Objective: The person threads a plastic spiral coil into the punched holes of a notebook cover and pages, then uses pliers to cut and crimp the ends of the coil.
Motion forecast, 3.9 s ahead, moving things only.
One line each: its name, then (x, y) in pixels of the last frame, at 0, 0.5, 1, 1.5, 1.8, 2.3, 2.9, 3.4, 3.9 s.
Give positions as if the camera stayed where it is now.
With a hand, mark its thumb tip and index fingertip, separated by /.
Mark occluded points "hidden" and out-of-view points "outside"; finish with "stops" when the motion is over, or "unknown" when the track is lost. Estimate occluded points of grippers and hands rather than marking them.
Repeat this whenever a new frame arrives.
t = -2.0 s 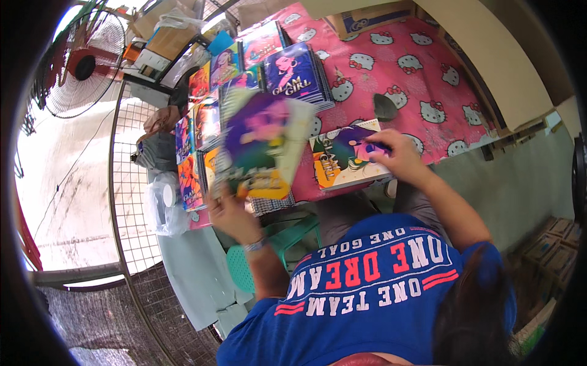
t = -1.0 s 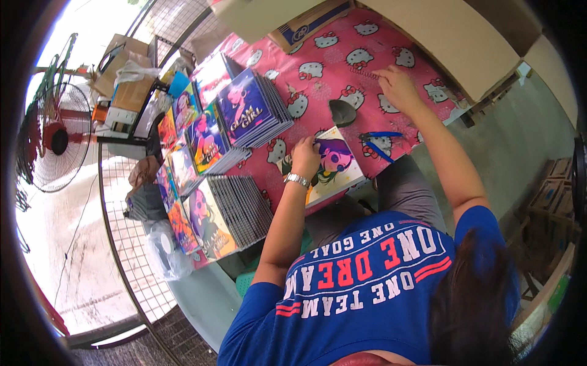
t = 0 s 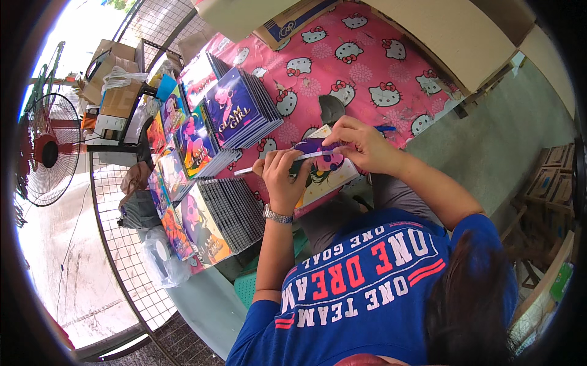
Glam Girl notebook with cream cover: (295, 165) (289, 158) (297, 157) (306, 166) (302, 162) (301, 164) (302, 165) (308, 162) (312, 163)
dark grey rubber pad: (331, 109) (331, 109) (329, 115) (332, 155) (324, 149) (327, 152) (308, 150) (297, 147) (292, 150)
black spiral coil: (344, 148) (333, 146) (323, 152) (341, 165) (335, 164) (339, 161) (333, 161) (314, 157) (313, 160)
left hand: (309, 160)/(300, 155) (319, 154)/(313, 141) (312, 158)/(301, 149) (320, 172)/(309, 159) (318, 170)/(304, 155) (318, 169)/(302, 157) (306, 168)/(289, 156) (282, 167)/(269, 157) (288, 167)/(277, 156)
right hand: (339, 150)/(328, 145) (333, 150)/(325, 137) (339, 122)/(329, 115) (347, 164)/(319, 159) (338, 165)/(318, 154) (342, 152)/(309, 160) (324, 154)/(303, 152) (307, 148)/(282, 151) (303, 155)/(285, 151)

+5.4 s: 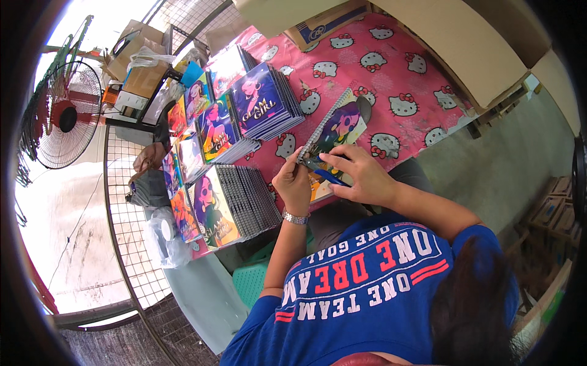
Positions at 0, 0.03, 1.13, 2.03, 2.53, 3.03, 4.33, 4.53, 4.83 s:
Glam Girl notebook with cream cover: (334, 131) (334, 131) (210, 210) stops
Glam Girl notebook with cream cover: (321, 183) (321, 183) (321, 183) (334, 163) (315, 163) (316, 166) (323, 164) (326, 160) (325, 166)
blue-handled pliers: (325, 174) (324, 173) (394, 138) stops
dark grey rubber pad: (364, 108) (364, 108) (364, 108) (364, 108) (364, 108) (364, 108) (347, 157) stops
black spiral coil: (323, 124) (323, 125) (227, 204) hidden hidden hidden hidden hidden hidden
black spiral coil: hidden hidden hidden (434, 68) (356, 153) (350, 162) (352, 169) (355, 171) (354, 175)
left hand: (301, 162)/(299, 148) (301, 163)/(299, 148) (211, 210)/(198, 199) (324, 146)/(323, 137) (318, 169)/(316, 157) (328, 169)/(321, 164) (340, 176)/(328, 164) (343, 173)/(329, 161) (338, 177)/(325, 166)
right hand: (334, 188)/(325, 157) (334, 188)/(325, 157) (425, 73)/(429, 64) (434, 73)/(432, 65) (355, 158)/(346, 148) (352, 160)/(339, 158) (355, 166)/(341, 158) (358, 170)/(342, 157) (356, 165)/(334, 159)

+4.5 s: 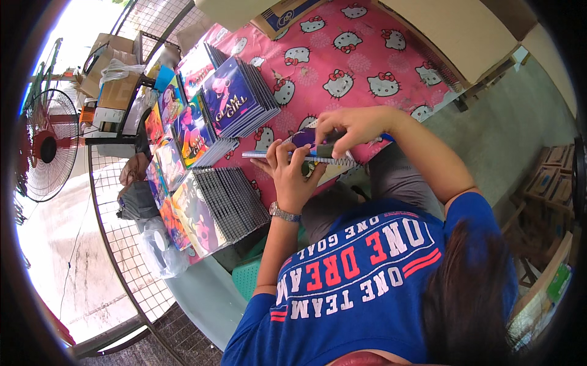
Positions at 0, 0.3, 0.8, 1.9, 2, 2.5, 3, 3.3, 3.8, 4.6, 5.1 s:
Glam Girl notebook with cream cover: (301, 158) (301, 165) (305, 163) (315, 162) (314, 162) (313, 159) (298, 129) (302, 129) (268, 151) (197, 215) (195, 217)
Glam Girl notebook with cream cover: (319, 169) (319, 169) (319, 169) (319, 169) (319, 169) (319, 169) (319, 169) (319, 169) (319, 169) (319, 169) (309, 162)
blue-handled pliers: (386, 137) (386, 137) (386, 137) (386, 137) (386, 137) (375, 138) (363, 140) (283, 184) (311, 159) (380, 125) (380, 125)
dark grey rubber pad: (327, 148) (323, 150) (316, 143) (297, 148) (293, 153) (307, 126) (342, 92) stops
black spiral coil: (338, 162) (337, 167) (329, 163) (318, 161) (316, 160) (314, 153) (288, 120) (292, 126) (257, 135) (212, 206) hidden
left hand: (325, 165)/(309, 154) (321, 170)/(305, 159) (297, 168)/(281, 159) (290, 168)/(275, 159) (289, 168)/(278, 158) (283, 162)/(274, 153) (267, 163)/(267, 157) (273, 166)/(269, 157) (235, 185)/(228, 179) (195, 251)/(192, 247) (300, 140)/(297, 127)
right hand: (339, 161)/(322, 148) (335, 158)/(312, 153) (329, 160)/(306, 154) (307, 157)/(290, 153) (306, 161)/(289, 153) (312, 140)/(300, 131) (364, 151)/(363, 126) (303, 185)/(291, 163) (324, 163)/(315, 148) (421, 52)/(422, 44) (345, 72)/(341, 61)

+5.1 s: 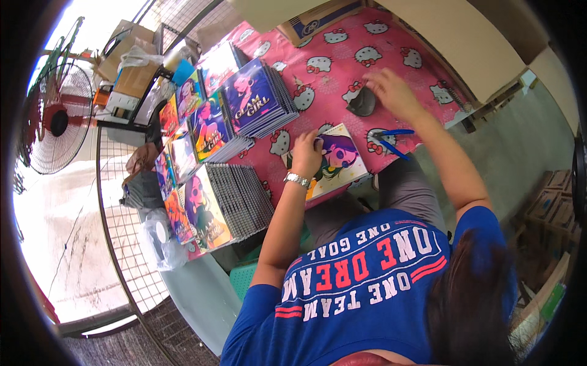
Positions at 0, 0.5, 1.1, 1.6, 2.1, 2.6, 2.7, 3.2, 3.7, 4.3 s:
Glam Girl notebook with cream cover: (328, 164) (313, 155) (315, 161) (311, 159) (312, 157) (325, 158) (327, 160) (325, 160) (323, 163) (334, 166)
dark grey rubber pad: (361, 102) (361, 102) (361, 102) (361, 102) (342, 123) (358, 151) (345, 148) (343, 144) (336, 160) (327, 155)
black spiral coil: (367, 81) (363, 134) (355, 156) (349, 158) (336, 159) (361, 165) (354, 167) (358, 164) (351, 170) (345, 169)
left hand: (319, 143)/(317, 130) (308, 156)/(311, 145) (329, 162)/(320, 156) (341, 162)/(338, 150) (326, 165)/(316, 154) (338, 168)/(327, 152) (338, 171)/(323, 154) (326, 167)/(311, 154) (327, 173)/(314, 159) (317, 172)/(305, 158)
right hand: (371, 84)/(368, 73) (367, 142)/(358, 134) (359, 157)/(349, 153) (351, 160)/(344, 136) (347, 143)/(333, 127) (360, 159)/(336, 155) (351, 161)/(339, 146) (351, 152)/(331, 151) (344, 171)/(325, 159) (332, 165)/(314, 159)

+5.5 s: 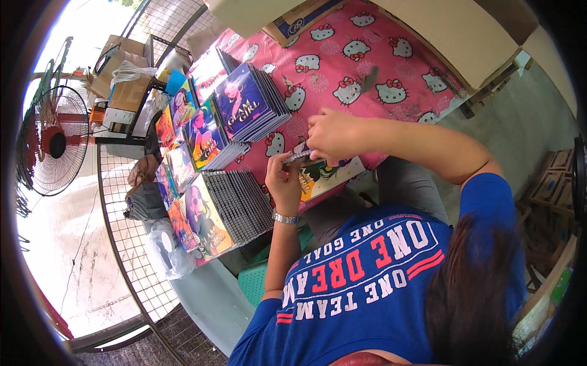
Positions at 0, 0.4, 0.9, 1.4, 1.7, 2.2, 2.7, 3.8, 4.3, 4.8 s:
Glam Girl notebook with cream cover: (316, 156) (326, 150) (341, 156) (337, 160) (334, 159) (314, 132) (318, 132) (264, 142) (203, 220) (203, 221)
blue-handled pliers: (391, 135) (391, 135) (391, 135) (391, 135) (385, 137) (380, 139) (303, 184) (280, 198) (390, 127) (390, 127)
dark grey rubber pad: (370, 80) (370, 80) (380, 82) (314, 144) (305, 151) (363, 89) stops
black spiral coil: (312, 153) (340, 139) (343, 158) (337, 163) (336, 157) (299, 117) (307, 126) (269, 136) (217, 211) (220, 211)
left hand: (298, 160)/(291, 155) (301, 163)/(295, 157) (308, 164)/(303, 156) (308, 165)/(299, 154) (306, 161)/(298, 151) (282, 155)/(278, 151) (287, 164)/(285, 159) (241, 177)/(232, 173) (192, 193)/(184, 178) (204, 232)/(193, 223)
right hand: (323, 161)/(321, 147) (301, 162)/(303, 151) (367, 98)/(381, 85) (317, 153)/(314, 138) (315, 152)/(309, 148) (387, 150)/(390, 126) (319, 188)/(307, 161) (312, 197)/(293, 175) (394, 114)/(389, 98) (420, 55)/(419, 50)

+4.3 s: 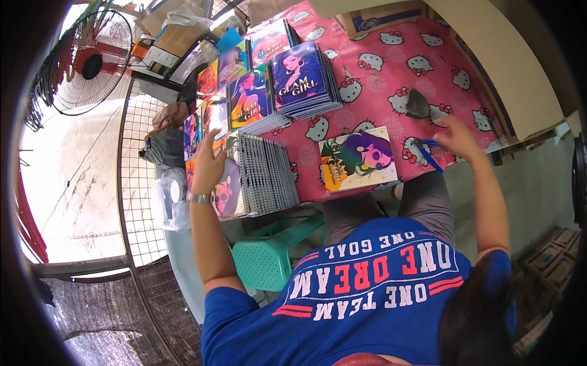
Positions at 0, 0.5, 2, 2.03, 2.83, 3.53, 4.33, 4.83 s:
Glam Girl notebook with cream cover: (358, 160) (358, 160) (353, 149) (354, 152) (357, 149) (352, 142) (358, 150) (355, 154)
dark grey rubber pad: (417, 104) (417, 104) (417, 104) (417, 104) (417, 104) (412, 106) (377, 149) (374, 152)
black spiral coil: hidden hidden (406, 138) (406, 136) (383, 149) (377, 154) (384, 165) (376, 165)
left hand: (222, 149)/(219, 131) (221, 190)/(212, 179) (331, 143)/(331, 133) (329, 143)/(330, 133) (367, 151)/(361, 143) (372, 157)/(372, 147) (367, 166)/(360, 147) (368, 167)/(357, 152)
right hand: (438, 138)/(438, 121) (476, 92)/(476, 87) (404, 141)/(402, 134) (404, 138)/(401, 130) (386, 153)/(377, 143) (410, 119)/(402, 102) (391, 165)/(372, 151) (384, 165)/(367, 151)

